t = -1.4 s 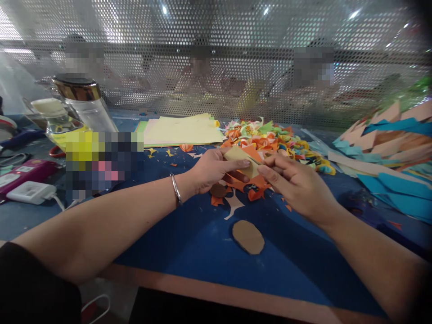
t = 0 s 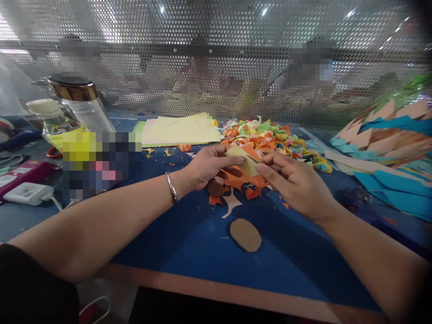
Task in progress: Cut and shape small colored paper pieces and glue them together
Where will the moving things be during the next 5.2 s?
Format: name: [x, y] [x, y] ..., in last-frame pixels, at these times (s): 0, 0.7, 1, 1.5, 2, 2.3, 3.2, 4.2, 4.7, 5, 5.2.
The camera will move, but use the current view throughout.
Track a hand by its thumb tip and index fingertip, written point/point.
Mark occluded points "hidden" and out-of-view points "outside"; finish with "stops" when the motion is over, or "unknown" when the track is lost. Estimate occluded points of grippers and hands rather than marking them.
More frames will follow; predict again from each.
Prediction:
small pale yellow paper piece: [243, 160] [244, 163] [245, 164] [245, 165] [246, 167] [246, 167] [248, 170] [251, 176] [253, 180] [249, 176] [247, 173]
left hand: [252, 162]/[242, 159] [249, 162]/[243, 160] [251, 163]/[241, 162] [252, 165]/[241, 163] [254, 169]/[243, 165] [253, 168]/[243, 167] [252, 171]/[244, 170] [259, 176]/[245, 175] [259, 182]/[245, 179] [255, 179]/[244, 175] [253, 175]/[245, 170]

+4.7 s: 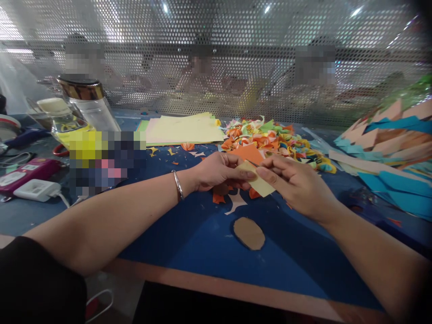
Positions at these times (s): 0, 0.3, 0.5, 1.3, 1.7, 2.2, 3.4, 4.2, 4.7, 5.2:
small pale yellow paper piece: [257, 179] [254, 175] [251, 172] [254, 177] [258, 182] [259, 183] [211, 163] hidden hidden [208, 165]
small dark scissors: [257, 166] [258, 164] [259, 162] [257, 166] [256, 166] [257, 166] [268, 158] [265, 177] [262, 182] [268, 181]
thin pale yellow paper strip: hidden hidden hidden hidden hidden hidden hidden [248, 161] [251, 156] [257, 162]
left hand: [263, 181]/[250, 178] [259, 178]/[248, 174] [257, 174]/[249, 169] [257, 176]/[248, 177] [264, 183]/[252, 183] [266, 185]/[248, 182] [248, 186]/[246, 186] [253, 162]/[243, 156] [253, 161]/[243, 156] [258, 168]/[248, 161]
right hand: [256, 168]/[260, 179] [257, 168]/[261, 175] [259, 167]/[264, 174] [257, 169]/[259, 179] [257, 170]/[259, 181] [257, 168]/[261, 180] [261, 162]/[267, 167] [258, 182]/[270, 181] [253, 179]/[246, 178] [255, 168]/[258, 171]

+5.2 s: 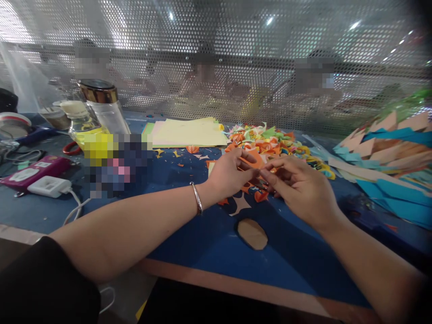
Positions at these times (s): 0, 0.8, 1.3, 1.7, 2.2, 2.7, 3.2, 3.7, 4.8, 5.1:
left hand: [261, 172]/[252, 164] [262, 173]/[256, 162] [266, 179]/[257, 164] [264, 181]/[257, 164] [268, 181]/[259, 164] [273, 182]/[261, 166] [273, 181]/[259, 166] [273, 179]/[261, 165] [270, 178]/[260, 167] [273, 181]/[262, 169]
right hand: [259, 172]/[261, 174] [261, 167]/[267, 174] [261, 170]/[269, 174] [262, 170]/[271, 173] [260, 172]/[274, 166] [262, 170]/[274, 166] [263, 168]/[273, 165] [268, 164]/[272, 165] [264, 168]/[271, 165] [265, 168]/[273, 166]

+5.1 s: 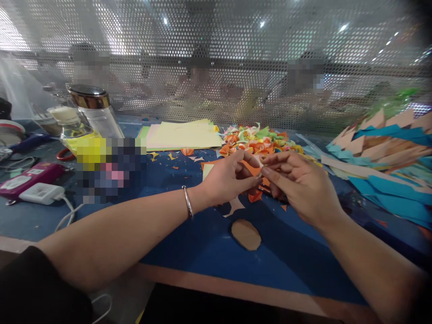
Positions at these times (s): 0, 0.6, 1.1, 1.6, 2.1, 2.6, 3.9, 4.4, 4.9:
small dark scissors: [265, 189] [261, 188] [259, 184] [280, 203] stops
thin pale yellow paper strip: [259, 162] [258, 162] [214, 141] [217, 145] [220, 135] hidden hidden hidden hidden
orange paper sheet: [248, 168] [248, 168] [248, 168] [248, 168] [251, 142] [218, 146] stops
thin blue stick: hidden hidden hidden hidden hidden hidden [276, 153] [266, 171] [266, 175]
left hand: [265, 181]/[254, 169] [259, 177]/[250, 163] [224, 143]/[217, 138] [227, 148]/[222, 143] [230, 140]/[224, 132] [247, 167]/[246, 154] [239, 159]/[236, 161] [246, 166]/[241, 166] [246, 152]/[242, 168]
right hand: [256, 168]/[265, 166] [257, 168]/[264, 166] [257, 182]/[264, 182] [265, 179]/[272, 182] [268, 157]/[277, 162] [264, 176]/[270, 181] [279, 162]/[282, 162] [266, 172]/[269, 175] [264, 175]/[266, 179]

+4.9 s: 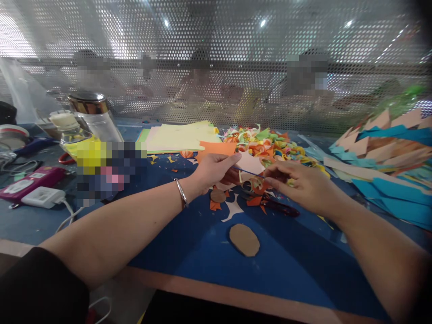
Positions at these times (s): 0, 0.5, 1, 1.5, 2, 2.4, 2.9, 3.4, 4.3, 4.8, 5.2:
thin pale yellow paper strip: hidden [241, 178] [242, 180] [240, 178] [243, 175] [241, 172] [241, 173] [241, 176] [242, 180] [241, 176] [236, 169]
left hand: [245, 155]/[241, 171] [252, 168]/[239, 177] [248, 171]/[242, 179] [246, 170]/[242, 176] [247, 171]/[244, 168] [247, 176]/[242, 158] [245, 168]/[242, 157] [244, 175]/[239, 167] [242, 180]/[235, 172] [243, 182]/[235, 168] [238, 176]/[231, 161]
right hand: [264, 178]/[265, 182] [264, 180]/[265, 183] [266, 181]/[268, 183] [263, 180]/[265, 184] [262, 181]/[264, 185] [262, 184]/[263, 188] [260, 185]/[260, 188] [259, 188]/[261, 190] [258, 189]/[261, 190] [258, 186]/[262, 190] [259, 185]/[264, 190]

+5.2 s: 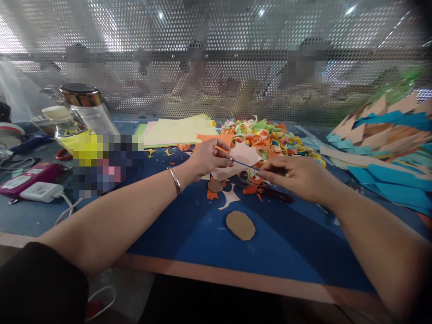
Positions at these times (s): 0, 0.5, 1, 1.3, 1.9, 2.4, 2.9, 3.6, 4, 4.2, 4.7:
thin pale yellow paper strip: [232, 160] [228, 155] [231, 155] [235, 157] [242, 161] stops
thin blue stick: [262, 170] [262, 170] [275, 160] [301, 134] [312, 145] stops
left hand: [234, 167]/[227, 152] [229, 156]/[222, 148] [232, 154]/[224, 148] [238, 155]/[229, 148] [239, 161]/[235, 152] [242, 162]/[236, 153] [242, 160]/[236, 152] [240, 160]/[235, 153] stops
right hand: [255, 173]/[260, 180] [257, 173]/[267, 180] [265, 161]/[270, 168] [276, 149]/[281, 159] [274, 153]/[271, 154] [272, 155]/[269, 157] [272, 155]/[268, 157] [272, 154]/[270, 155] [273, 154]/[269, 156] [274, 154]/[270, 156] [272, 156]/[268, 156]

